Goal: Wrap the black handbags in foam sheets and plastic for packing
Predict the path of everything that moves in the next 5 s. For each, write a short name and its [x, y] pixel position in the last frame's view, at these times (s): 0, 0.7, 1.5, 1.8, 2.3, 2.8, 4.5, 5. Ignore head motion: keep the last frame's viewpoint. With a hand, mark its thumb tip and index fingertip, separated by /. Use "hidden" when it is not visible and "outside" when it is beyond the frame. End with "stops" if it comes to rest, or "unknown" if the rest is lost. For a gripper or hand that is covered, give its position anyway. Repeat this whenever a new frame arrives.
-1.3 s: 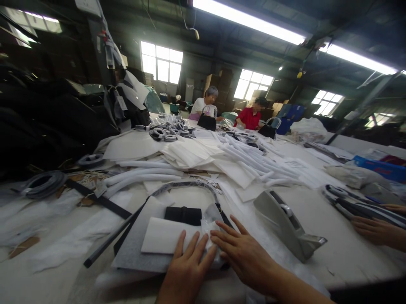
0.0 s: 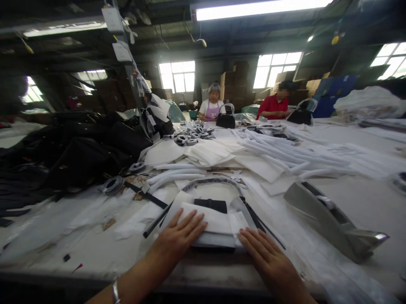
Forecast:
black handbag with white foam wrapping: [208, 223] [212, 222] [215, 209] [213, 207] [208, 203] [208, 204] hidden hidden
translucent plastic strip: hidden hidden hidden [268, 280] [222, 260] [210, 253] [203, 190] [197, 180]
left hand: [193, 234]/[210, 225] [181, 232]/[199, 225] [192, 230]/[204, 215] [191, 226]/[202, 209] [189, 224]/[194, 202] [185, 225]/[193, 203] unknown
right hand: [259, 251]/[240, 238] [215, 275]/[209, 273] [249, 269]/[237, 251] [250, 292]/[260, 255] [225, 240]/[233, 218] [212, 227]/[206, 217] [204, 185]/[205, 185] [191, 179]/[195, 171]

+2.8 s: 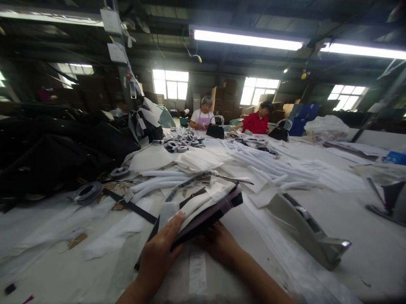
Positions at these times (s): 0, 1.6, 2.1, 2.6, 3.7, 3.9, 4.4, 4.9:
black handbag with white foam wrapping: [198, 215] hidden hidden hidden [220, 246] [221, 248] [223, 249] [225, 253]
translucent plastic strip: [198, 270] [192, 200] [188, 189] [194, 199] [196, 245] [198, 248] [201, 259] [200, 272]
right hand: [200, 241]/[194, 230] [193, 194]/[195, 195] [181, 188]/[185, 179] [196, 196]/[187, 183] [206, 272]/[188, 265] [206, 277]/[191, 269] [209, 284]/[196, 281] outside

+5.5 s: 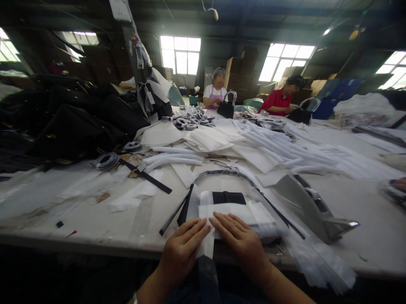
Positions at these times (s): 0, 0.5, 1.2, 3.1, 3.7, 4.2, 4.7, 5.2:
translucent plastic strip: [206, 236] [205, 237] [207, 237] [198, 208] [205, 243] [205, 249] [204, 248] [207, 227]
left hand: [198, 240]/[210, 226] [198, 252]/[211, 240] [204, 234]/[211, 225] [196, 235]/[211, 233] [204, 237]/[211, 234] [203, 235]/[211, 230] [203, 234]/[211, 229] [200, 235]/[206, 233]
right hand: [224, 233]/[211, 221] [223, 232]/[210, 223] [218, 239]/[211, 226] [217, 238]/[211, 229] [211, 267]/[201, 263] [210, 287]/[201, 284] [208, 288]/[200, 287] [215, 220]/[203, 221]

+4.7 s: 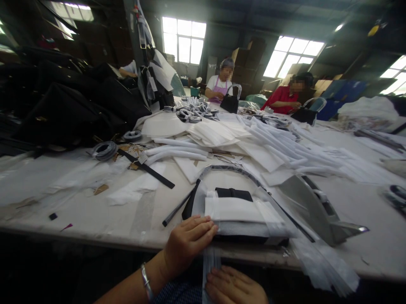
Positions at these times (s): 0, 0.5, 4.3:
translucent plastic strip: [212, 249] [216, 227] [212, 211]
left hand: [211, 235]/[219, 230] [208, 236]/[214, 233] [195, 235]/[216, 223]
right hand: [217, 293]/[208, 291] [225, 221]/[212, 222] [317, 263]/[312, 265]

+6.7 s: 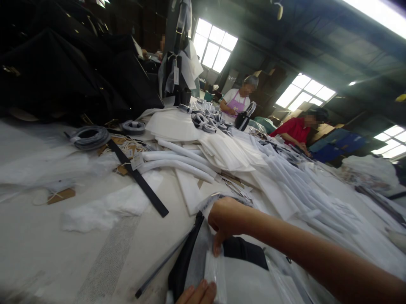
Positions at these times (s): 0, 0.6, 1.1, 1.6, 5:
black handbag with white foam wrapping: [228, 274] [231, 269] [234, 274] [244, 291] outside
translucent plastic strip: [216, 270] [213, 261] [214, 263] [214, 269] hidden
coiled strap in plastic wrap: [89, 137] [89, 137] [89, 137] [89, 137] [241, 210]
right hand: [216, 258]/[223, 238] [212, 241]/[215, 236] [209, 264]/[213, 240] [208, 234]/[217, 242] [273, 243]/[261, 226]

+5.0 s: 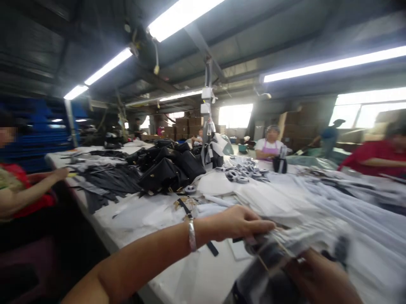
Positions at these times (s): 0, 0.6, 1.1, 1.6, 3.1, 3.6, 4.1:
black handbag with white foam wrapping: [279, 283] outside outside outside hidden [294, 280] outside
coiled strap in plastic wrap: [289, 258] [288, 272] [288, 252] [281, 240] hidden [266, 228] [270, 231]
small brown paper strip: hidden hidden hidden hidden hidden [308, 227] [316, 260]
left hand: [279, 229]/[265, 243] [292, 230]/[288, 260] [295, 231]/[304, 259] [297, 229]/[304, 248] unknown
right hand: [283, 255]/[278, 248] [312, 273]/[306, 255] [306, 246]/[295, 232] [302, 235]/[292, 225] [287, 230]/[289, 228] [309, 234]/[307, 236] [337, 268]/[332, 281]

